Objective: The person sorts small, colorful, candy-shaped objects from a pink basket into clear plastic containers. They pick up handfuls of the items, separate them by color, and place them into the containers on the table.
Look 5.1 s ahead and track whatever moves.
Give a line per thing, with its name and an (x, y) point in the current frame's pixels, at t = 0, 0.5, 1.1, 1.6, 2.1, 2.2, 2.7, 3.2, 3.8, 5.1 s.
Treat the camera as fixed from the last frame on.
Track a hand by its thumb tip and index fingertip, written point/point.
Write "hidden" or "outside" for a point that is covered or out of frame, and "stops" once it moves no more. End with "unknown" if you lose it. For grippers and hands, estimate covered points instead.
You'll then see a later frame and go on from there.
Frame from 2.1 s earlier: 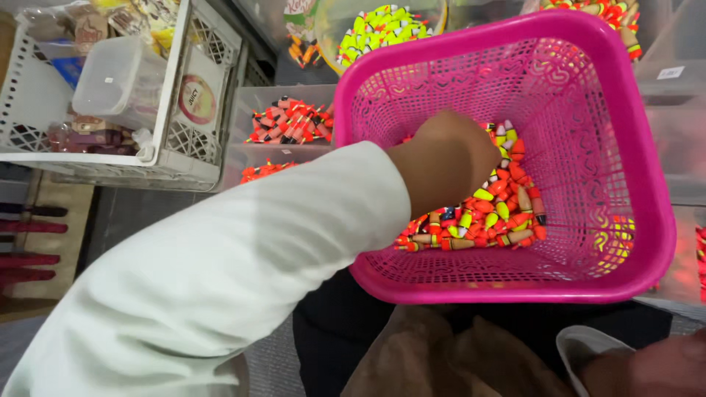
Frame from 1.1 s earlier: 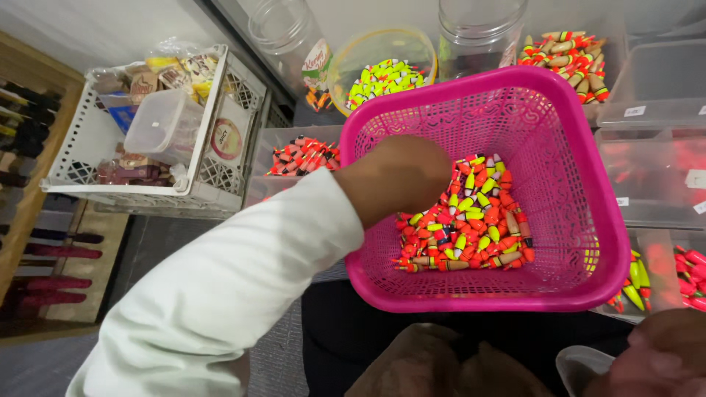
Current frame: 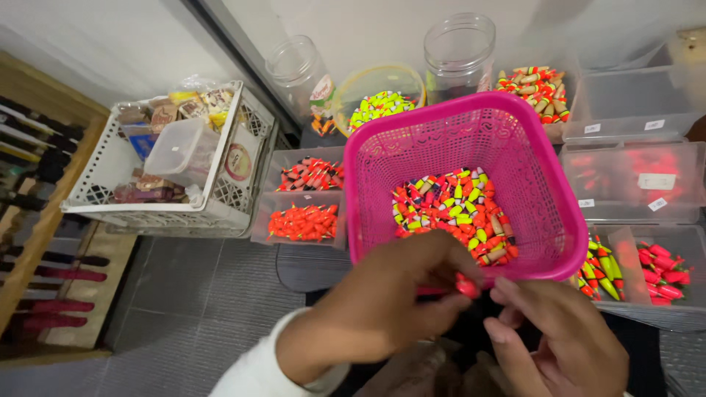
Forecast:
pink plastic basket: (463, 196) (463, 196) (463, 196) (463, 196) (463, 196) (463, 196) (463, 196) (463, 196) (463, 196) (453, 209)
plump pink-red float: (467, 287) (443, 338) (463, 330) (470, 333) outside hidden hidden hidden hidden hidden
slim red float: hidden hidden hidden hidden hidden hidden hidden hidden (468, 214) outside
left hand: (461, 296)/(477, 278) (441, 350)/(450, 332) (458, 338)/(458, 324) (468, 337)/(464, 322) (462, 332)/(464, 312) (455, 329)/(455, 310) (425, 189)/(425, 197) (428, 213)/(430, 214) (467, 220)/(470, 212) (381, 321)/(382, 315)
right hand: (493, 315)/(506, 280) (473, 344)/(464, 342) (490, 325)/(484, 323) (490, 341)/(487, 331) outside outside (630, 273)/(635, 328) (606, 332)/(617, 301) (509, 263)/(527, 244) outside

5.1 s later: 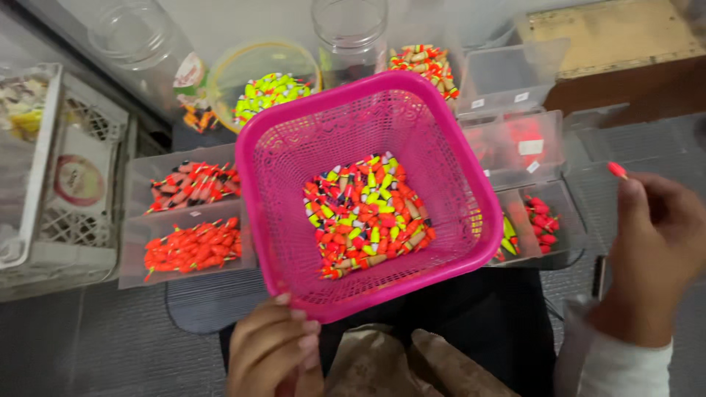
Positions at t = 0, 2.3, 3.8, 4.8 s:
pink plastic basket: (367, 198) (426, 230) (357, 180) (357, 180)
slim red float: (618, 170) (350, 81) hidden hidden
left hand: (314, 351)/(314, 342) (342, 355)/(353, 353) (412, 384)/(396, 332) (390, 316)/(364, 266)
right hand: (630, 184)/(629, 179) (373, 1)/(375, 10) (411, 358)/(409, 356) (509, 167)/(507, 170)

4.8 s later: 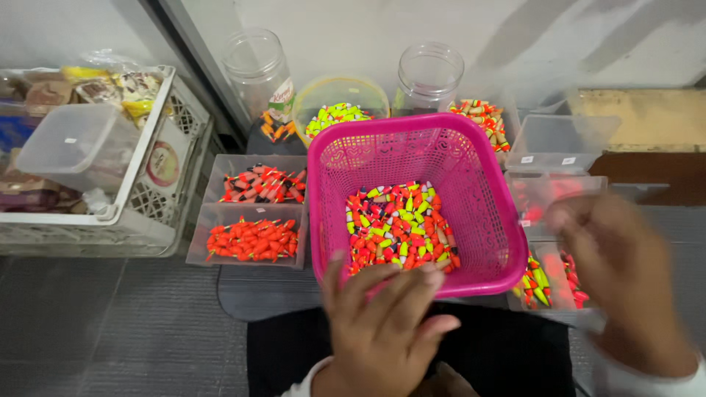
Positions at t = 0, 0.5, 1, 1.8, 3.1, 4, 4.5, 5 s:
red float with white band: hidden hidden hidden hidden hidden (415, 245) (440, 262) (533, 167)
left hand: (454, 324)/(436, 277) (354, 305)/(358, 294) (325, 312)/(321, 295) (378, 284)/(374, 252) (265, 236)/(250, 224) (386, 260)/(392, 254) (419, 269)/(429, 260) (351, 254)/(352, 237)
right hand: (560, 221)/(556, 223) (575, 143)/(572, 144) (360, 211)/(368, 209) (444, 267)/(431, 244) (381, 219)/(373, 214) (424, 262)/(416, 230) (445, 260)/(439, 259) (545, 163)/(542, 164)

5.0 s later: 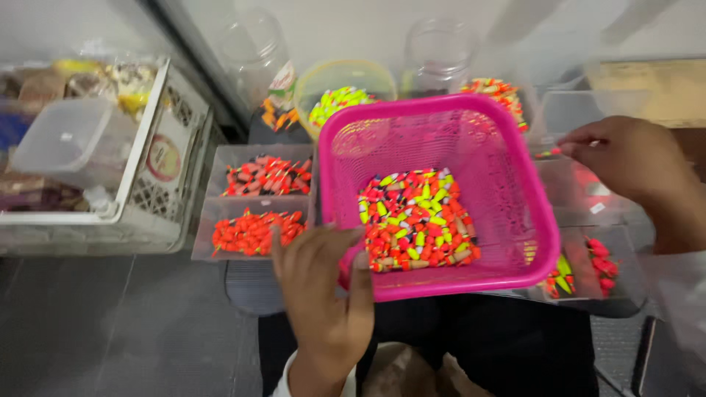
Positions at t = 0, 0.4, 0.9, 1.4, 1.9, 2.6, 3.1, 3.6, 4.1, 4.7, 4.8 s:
orange float: hidden hidden hidden hidden (435, 236) (426, 261) hidden hidden hidden hidden hidden
left hand: (362, 255)/(362, 236) (353, 252)/(360, 236) (345, 258)/(357, 240) (343, 257)/(356, 237) (420, 259)/(414, 237) (400, 272)/(410, 260) (264, 235)/(258, 223) (259, 238)/(255, 226) (277, 241)/(272, 229) (344, 275)/(350, 234) (363, 265)/(370, 249)
right hand: (568, 146)/(563, 148) (443, 178)/(436, 172) (430, 185)/(426, 186) (440, 189)/(442, 194) (461, 240)/(455, 241) (442, 245)/(466, 289) (417, 215)/(400, 201) (424, 187)/(425, 187) (369, 203)/(374, 193) (368, 244)/(372, 233) (386, 262)/(383, 251)

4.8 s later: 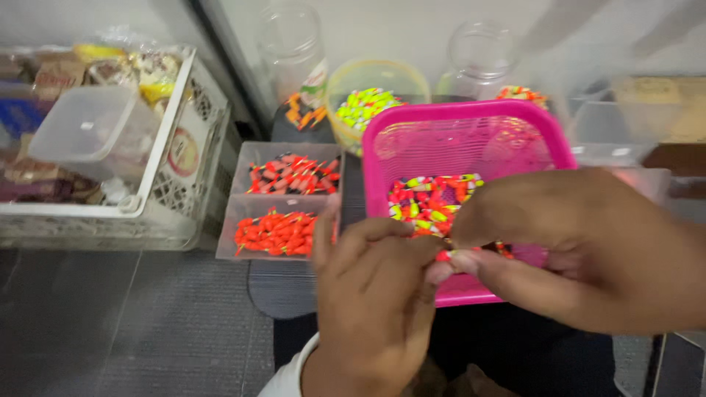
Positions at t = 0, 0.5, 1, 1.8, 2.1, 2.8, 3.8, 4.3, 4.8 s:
red float with white band: (443, 256) (505, 230) (583, 158) hidden hidden hidden hidden hidden hidden
orange float: hidden hidden hidden hidden hidden hidden (514, 250) (307, 231) hidden
left hand: (438, 269)/(440, 252) (522, 240)/(509, 229) (441, 226)/(423, 190) (372, 233)/(386, 211) (367, 233)/(381, 213) (371, 234)/(384, 216) (519, 261)/(520, 249) (313, 236)/(306, 223) (281, 234)/(271, 221)
right hand: (466, 267)/(455, 255) (517, 221)/(540, 246) (603, 145)/(601, 153) (412, 220)/(412, 213) (422, 219)/(413, 220) (425, 224)/(428, 224) (519, 237)/(518, 248) (478, 209)/(459, 185) (413, 245)/(423, 239)

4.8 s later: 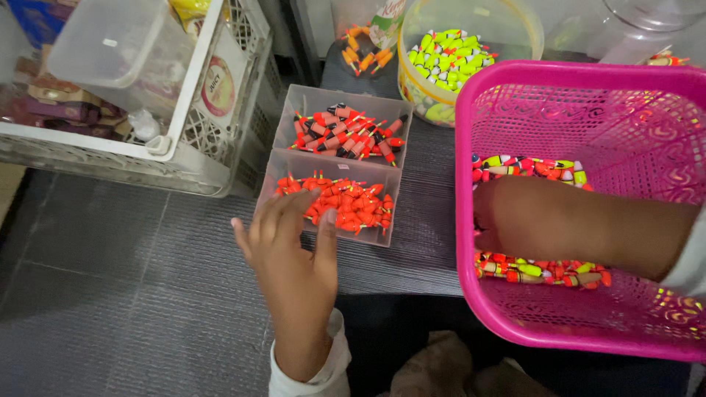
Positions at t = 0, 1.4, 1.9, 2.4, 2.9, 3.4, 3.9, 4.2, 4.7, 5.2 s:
orange float: hidden (666, 351) (613, 325) hidden hidden hidden hidden hidden hidden hidden
small pink-red float: hidden hidden hidden hidden hidden hidden (669, 345) outside outside outside
left hand: (332, 215)/(321, 196) (682, 381)/outside (610, 356)/(632, 350) (339, 211)/(330, 194) (310, 208)/(305, 195) (319, 214)/(322, 207) outside/(653, 347) outside outside outside
right hand: (476, 242)/(488, 235) (671, 348)/(646, 326) (634, 305)/(608, 349) (544, 219)/(533, 213) (506, 231)/(494, 234) (503, 221)/(495, 214) (654, 340)/(657, 320) outside outside outside

